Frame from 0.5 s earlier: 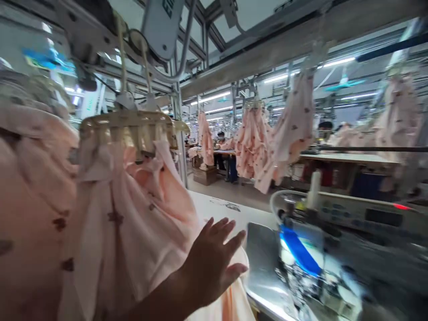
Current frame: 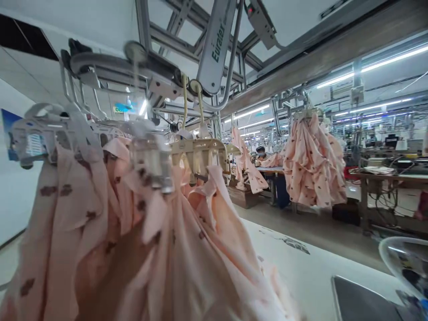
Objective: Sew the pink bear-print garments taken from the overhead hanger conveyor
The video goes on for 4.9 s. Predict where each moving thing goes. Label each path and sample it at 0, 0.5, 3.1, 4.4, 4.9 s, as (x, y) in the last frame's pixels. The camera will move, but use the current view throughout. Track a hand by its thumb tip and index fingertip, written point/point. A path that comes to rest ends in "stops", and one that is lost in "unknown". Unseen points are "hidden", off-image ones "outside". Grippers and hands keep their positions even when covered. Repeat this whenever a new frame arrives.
pink bear-print garment: (168, 231) (189, 237) (126, 298) outside (200, 299)

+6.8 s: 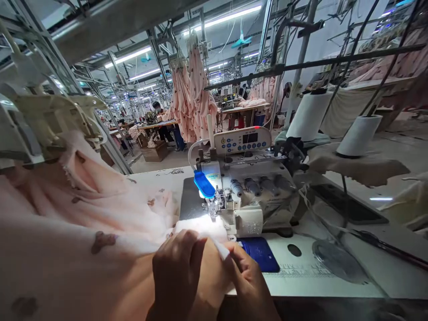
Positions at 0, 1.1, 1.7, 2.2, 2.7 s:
pink bear-print garment: (100, 259) (122, 256) (122, 264) (120, 266) (125, 259)
left hand: (198, 233)/(195, 246) (215, 275)/(222, 262) (218, 299)/(228, 295) (222, 302)/(228, 302) (205, 262)/(214, 244)
right hand: (223, 247)/(215, 256) (230, 260)/(232, 240) (224, 301)/outside (242, 300)/(230, 290) (234, 266)/(221, 260)

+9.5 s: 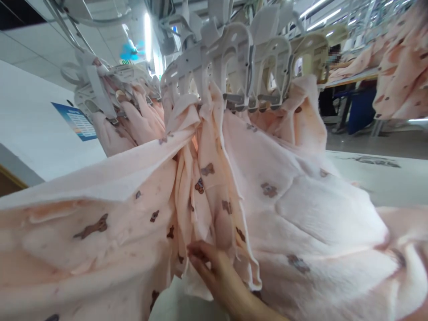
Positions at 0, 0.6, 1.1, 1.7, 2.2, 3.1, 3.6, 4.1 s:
pink bear-print garment: (140, 223) (197, 212) (253, 201) (319, 199) (335, 211) (381, 229) (365, 231) (376, 237)

